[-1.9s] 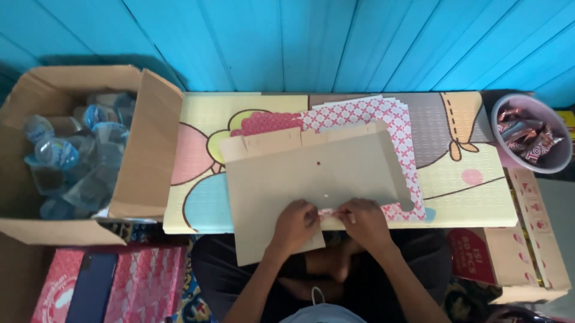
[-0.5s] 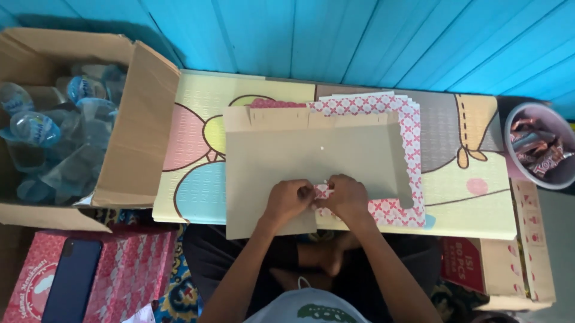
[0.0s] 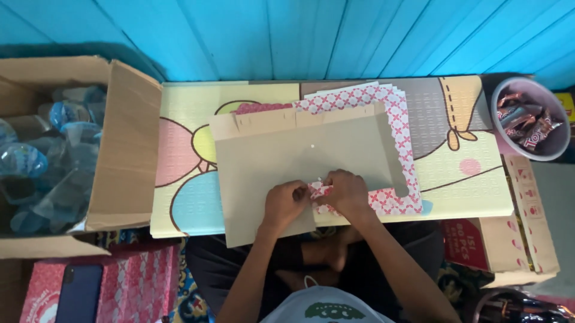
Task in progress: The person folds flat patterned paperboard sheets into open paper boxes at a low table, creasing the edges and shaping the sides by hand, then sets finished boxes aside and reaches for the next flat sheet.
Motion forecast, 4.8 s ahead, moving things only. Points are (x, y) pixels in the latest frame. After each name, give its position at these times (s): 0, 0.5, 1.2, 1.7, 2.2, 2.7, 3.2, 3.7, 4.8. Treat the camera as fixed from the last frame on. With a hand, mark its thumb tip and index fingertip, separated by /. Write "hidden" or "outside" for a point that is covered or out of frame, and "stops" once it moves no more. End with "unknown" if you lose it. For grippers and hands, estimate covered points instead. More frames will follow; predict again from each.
left hand: (308, 194)/(306, 193) (308, 195)/(307, 194) (308, 194)/(306, 194) (316, 199)/(304, 197) (321, 202)/(304, 197) (323, 201)/(304, 197) (318, 204)/(306, 199) stops
right hand: (314, 206)/(328, 190) (319, 205)/(334, 193) (325, 201)/(332, 191) (356, 218)/(356, 211) (322, 223)/(333, 200) (315, 223)/(330, 199) (314, 227)/(327, 200) (318, 224)/(329, 202) (360, 210)/(382, 193)

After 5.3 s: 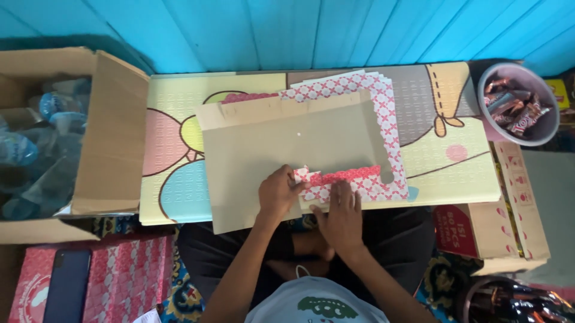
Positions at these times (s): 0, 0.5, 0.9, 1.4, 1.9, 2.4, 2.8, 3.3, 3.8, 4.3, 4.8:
pink patterned paperboard box blank with grey back: (294, 153) (294, 152) (296, 153) (295, 155) (295, 154) (319, 146) (325, 144) (328, 145) stops
left hand: (308, 188)/(292, 184) (302, 188)/(293, 184) (298, 186)/(296, 183) (297, 186)/(295, 183) (267, 227)/(260, 211) (286, 215)/(284, 208) (295, 212)/(290, 201) (294, 215)/(278, 195) (275, 193)/(264, 174) (272, 186)/(255, 164) (273, 186)/(256, 163)
right hand: (310, 206)/(334, 184) (303, 211)/(315, 185) (301, 212)/(314, 188) (290, 215)/(302, 191) (326, 185)/(326, 165) (350, 178)/(349, 174) (342, 203)/(337, 189) (329, 202)/(322, 191) (329, 200)/(324, 189) (329, 204)/(321, 190) (325, 203)/(313, 190)

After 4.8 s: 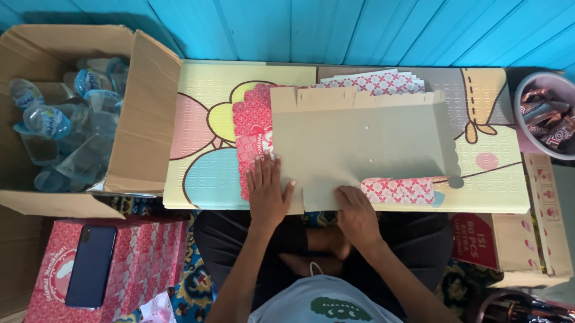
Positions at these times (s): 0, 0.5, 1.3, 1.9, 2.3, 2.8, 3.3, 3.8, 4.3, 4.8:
right hand: (346, 205)/(335, 191) (339, 203)/(329, 192) (328, 204)/(318, 194) (320, 205)/(311, 192) (310, 200)/(303, 192) (323, 202)/(314, 194) (332, 204)/(322, 195) (340, 205)/(333, 193) (346, 206)/(339, 193) (344, 204)/(347, 191)

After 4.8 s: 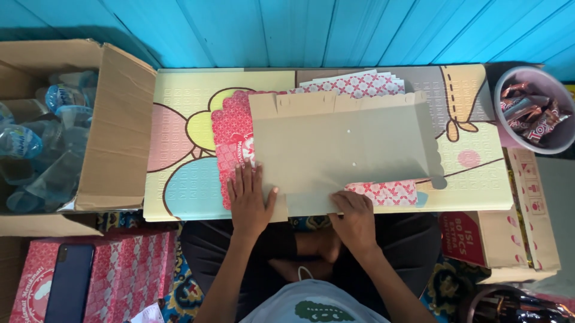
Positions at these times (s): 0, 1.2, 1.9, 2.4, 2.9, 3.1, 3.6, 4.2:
pink patterned paperboard box blank with grey back: (342, 150) (340, 149) (339, 149) (344, 152) (348, 155) (345, 152) (345, 153) (304, 176)
left hand: (276, 189)/(259, 164) (274, 189)/(257, 165) (276, 189)/(259, 164) (270, 189)/(258, 166) (269, 170)/(252, 142) (267, 143)/(250, 114) (257, 131)/(261, 117) (227, 218)/(224, 203)
right hand: (329, 210)/(331, 196) (321, 212)/(315, 196) (310, 209)/(299, 197) (318, 218)/(309, 207) (340, 236)/(353, 210) (338, 236)/(355, 209) (331, 238)/(344, 211) (336, 241)/(353, 212)

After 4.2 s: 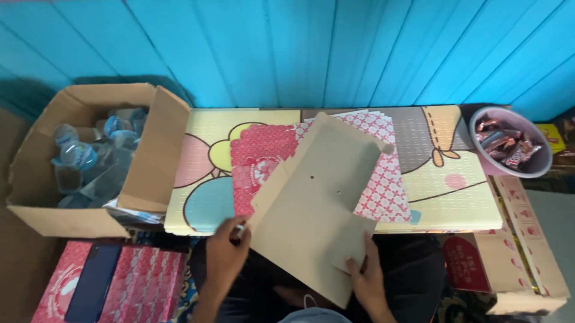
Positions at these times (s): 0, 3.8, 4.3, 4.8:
pink patterned paperboard box blank with grey back: (316, 199) (294, 176) (298, 172) (300, 172)
left hand: (248, 232)/(246, 218) (248, 238)/(243, 238) (325, 172)/(319, 152) (332, 173)/(321, 152)
right hand: (349, 264)/(364, 236) (481, 228)/(480, 222) (347, 151)/(344, 143) (328, 137)/(326, 124)

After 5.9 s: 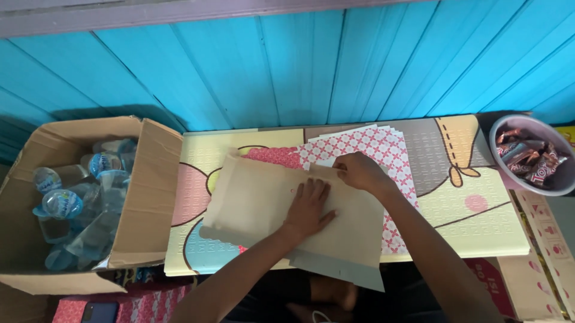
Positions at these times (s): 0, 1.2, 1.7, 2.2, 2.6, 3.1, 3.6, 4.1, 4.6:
pink patterned paperboard box blank with grey back: (297, 211) (291, 216) stops
left hand: (336, 212)/(327, 186) (342, 209)/(337, 194) (340, 210)/(339, 199) (343, 211)/(345, 201) (349, 216)/(348, 201) (352, 221)/(350, 201) (316, 216)/(313, 193) stops
right hand: (341, 172)/(338, 167) (345, 186)/(343, 179) (347, 184)/(346, 180) (354, 188)/(351, 184) (358, 189)/(351, 189) (358, 193)/(349, 190) (328, 182)/(322, 167) (321, 180)/(318, 179) (327, 187)/(324, 185)

